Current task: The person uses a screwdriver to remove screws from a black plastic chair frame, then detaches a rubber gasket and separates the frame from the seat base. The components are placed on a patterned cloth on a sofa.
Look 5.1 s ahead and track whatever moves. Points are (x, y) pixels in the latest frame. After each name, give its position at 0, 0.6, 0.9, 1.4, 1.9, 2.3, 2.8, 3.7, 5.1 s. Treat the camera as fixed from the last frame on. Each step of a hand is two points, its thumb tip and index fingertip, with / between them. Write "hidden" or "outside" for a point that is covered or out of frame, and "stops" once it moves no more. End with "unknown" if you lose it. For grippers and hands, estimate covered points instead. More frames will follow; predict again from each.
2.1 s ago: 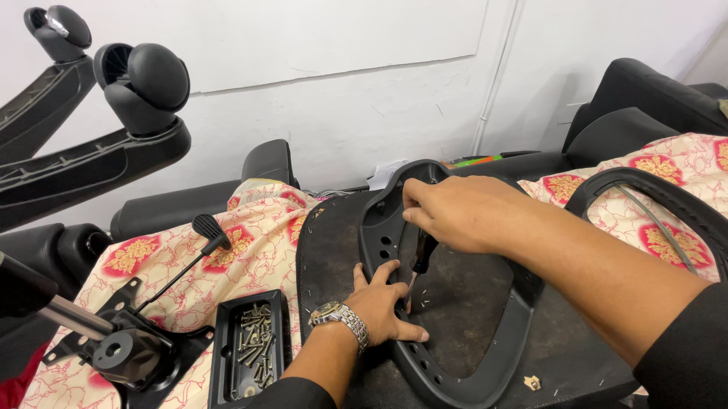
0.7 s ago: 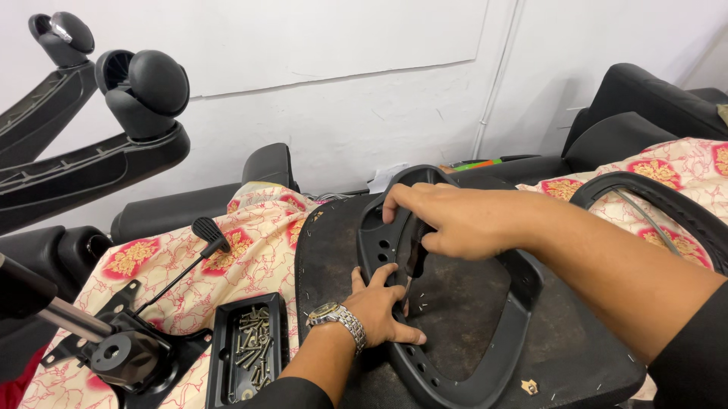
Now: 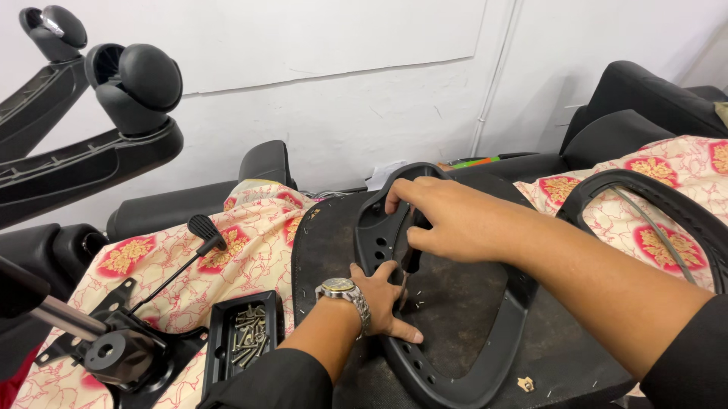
black-handled screwdriver: (411, 257) (413, 257) (413, 256) (407, 258) (414, 254) (420, 255) (461, 248) (497, 236) (431, 209)
black plastic armrest frame with holes: (445, 289) (451, 288) (451, 289) (452, 289) (452, 288) (454, 287) (457, 287) (460, 274) (459, 264)
left hand: (419, 347)/(396, 302) (417, 352)/(397, 303) (417, 351)/(397, 304) (415, 350)/(394, 312) (417, 348)/(398, 304) (420, 342)/(399, 307) (418, 308)/(412, 302) (400, 275)/(380, 240) (408, 263)/(363, 222)
right hand: (419, 238)/(397, 210) (410, 216)/(419, 211) (411, 227)/(420, 211) (411, 243)/(390, 204) (413, 223)/(430, 218) (422, 235)/(411, 212) (463, 220)/(465, 205) (504, 220)/(502, 208) (428, 196)/(425, 184)

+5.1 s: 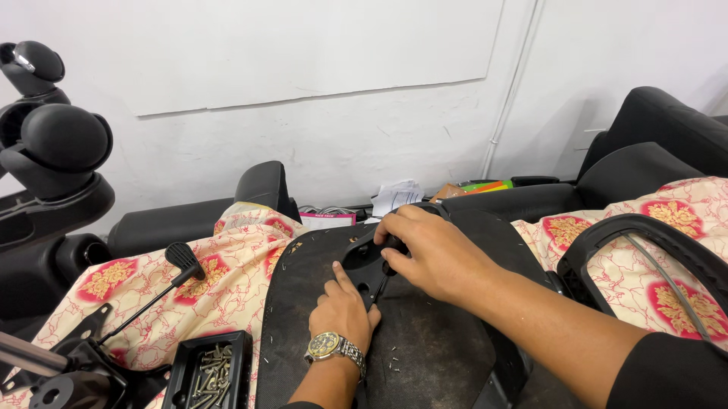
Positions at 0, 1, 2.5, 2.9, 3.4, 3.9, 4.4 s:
black-handled screwdriver: (387, 270) (384, 264) (375, 257) stops
right hand: (384, 256)/(383, 241) (379, 236)/(396, 229) (368, 229)/(365, 214) (363, 222)/(363, 214) (371, 234)/(361, 215) (358, 219)/(378, 211) (365, 230)/(382, 214)

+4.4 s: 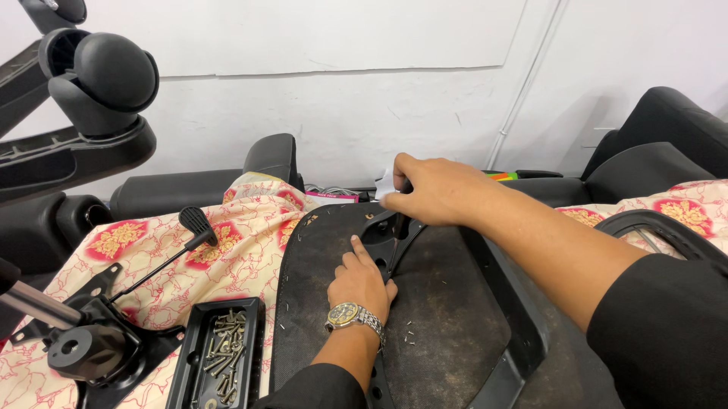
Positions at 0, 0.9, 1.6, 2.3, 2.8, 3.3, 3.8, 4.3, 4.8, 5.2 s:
black-handled screwdriver: (402, 227) (412, 226) (436, 220) (493, 272) (499, 259) (509, 268) (492, 301) (499, 306) (478, 305) (439, 297)
black plastic armrest frame with holes: (449, 307) (449, 307) (446, 305) (439, 303) (439, 310) (432, 300) (434, 290) (419, 306) (412, 321) (408, 319)
left hand: (392, 285)/(350, 238) (394, 286)/(351, 237) (394, 281)/(387, 261) (399, 294)/(400, 293) (382, 306)/(339, 248) (389, 307)/(332, 306) (348, 237)/(322, 241) (317, 283)/(290, 293) (378, 381)/(362, 404) (319, 349)/(293, 361)
right hand: (394, 203)/(409, 189) (411, 198)/(418, 181) (442, 187)/(442, 177) (519, 282)/(511, 265) (510, 294)/(523, 286) (516, 299)/(525, 297) (510, 327)/(523, 312) (525, 331)/(534, 312) (506, 324)/(502, 296) (467, 302)/(475, 277)

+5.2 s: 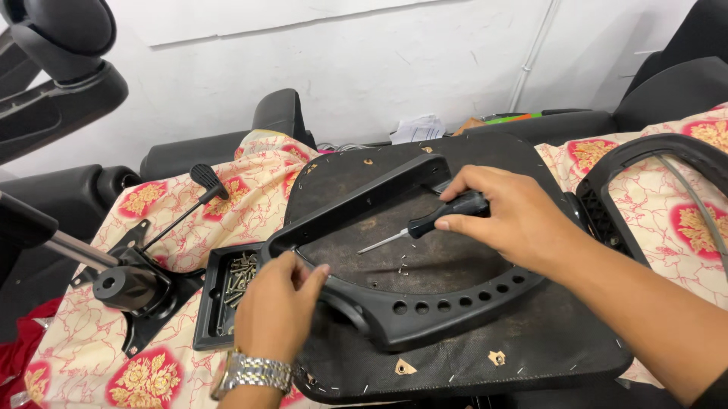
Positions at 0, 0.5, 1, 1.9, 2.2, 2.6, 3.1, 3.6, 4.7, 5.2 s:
black-handled screwdriver: (423, 225) (325, 238) (298, 239) (277, 244) (277, 245) (276, 255) (270, 250) (271, 253) (266, 265) (265, 258)
black plastic armrest frame with holes: (404, 252) (410, 256) (398, 255) (389, 254) (387, 256) (382, 256) (369, 257) (373, 260) (374, 266) (382, 259)
left hand: (322, 278)/(303, 290) (314, 273)/(329, 270) (314, 271)/(326, 271) (315, 271)/(322, 271) (315, 272)/(320, 276) (312, 273)/(320, 274) (308, 273)/(315, 276) (305, 277)/(321, 273) stops
right hand: (448, 227)/(458, 205) (329, 242)/(324, 218) (298, 246)/(298, 221) (278, 246)/(273, 225) (280, 248)/(273, 227) (278, 254)/(267, 230) (270, 252)/(267, 225) (272, 253)/(269, 228) (249, 242)/(273, 232) (245, 232)/(248, 212)

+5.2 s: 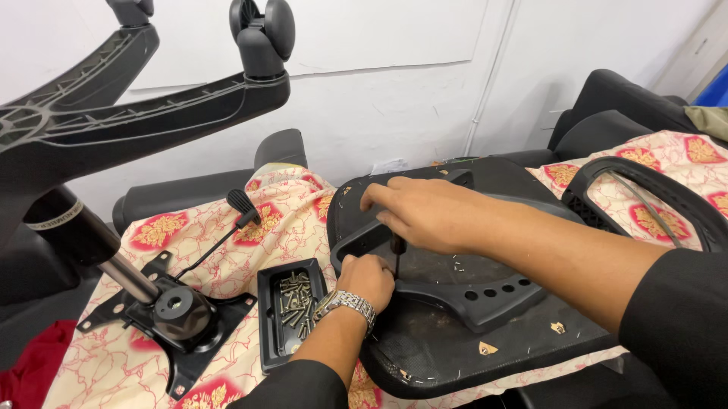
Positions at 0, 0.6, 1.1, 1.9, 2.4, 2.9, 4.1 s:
black-handled screwdriver: (398, 244) (399, 243) (400, 246) (399, 250) (403, 237) (405, 235) (504, 226)
black plastic armrest frame with holes: (455, 252) (453, 257) (451, 256) (452, 259) (451, 258) (451, 258) (472, 257)
left hand: (385, 273)/(393, 274) (375, 287)/(378, 285) (381, 286)/(380, 285) (383, 282)/(376, 279) (385, 283)/(378, 279) (389, 281)/(384, 277) (414, 269)/(408, 268)
right hand: (383, 221)/(373, 207) (397, 241)/(374, 217) (404, 226)/(403, 220) (387, 228)/(396, 218) (398, 231)/(398, 207) (397, 238)/(395, 205) (506, 216)/(515, 210)

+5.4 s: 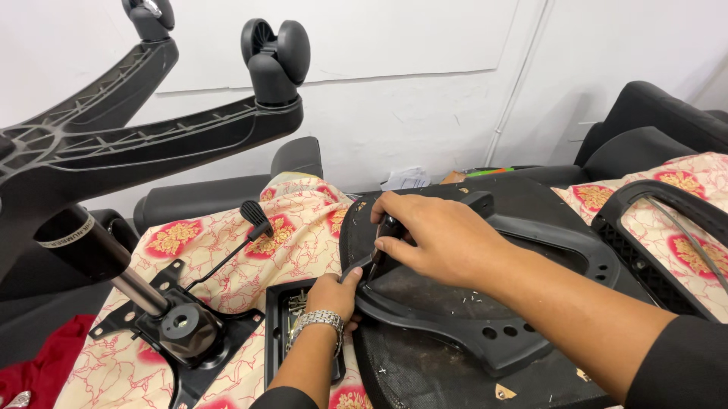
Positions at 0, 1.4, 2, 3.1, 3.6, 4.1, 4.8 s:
black-handled screwdriver: (382, 241) (341, 265) (342, 256) (341, 237) (344, 237) (351, 241) (360, 243)
left hand: (358, 269)/(346, 285) (355, 273)/(344, 282) (339, 245)/(347, 241) (359, 258)/(341, 250) (366, 255)/(357, 246) (372, 262)/(364, 246) (354, 279)/(355, 305)
right hand: (378, 243)/(381, 221) (335, 259)/(323, 241) (334, 237)/(313, 209) (341, 233)/(340, 207) (335, 235)/(311, 209) (347, 248)/(334, 241) (357, 237)/(358, 216)

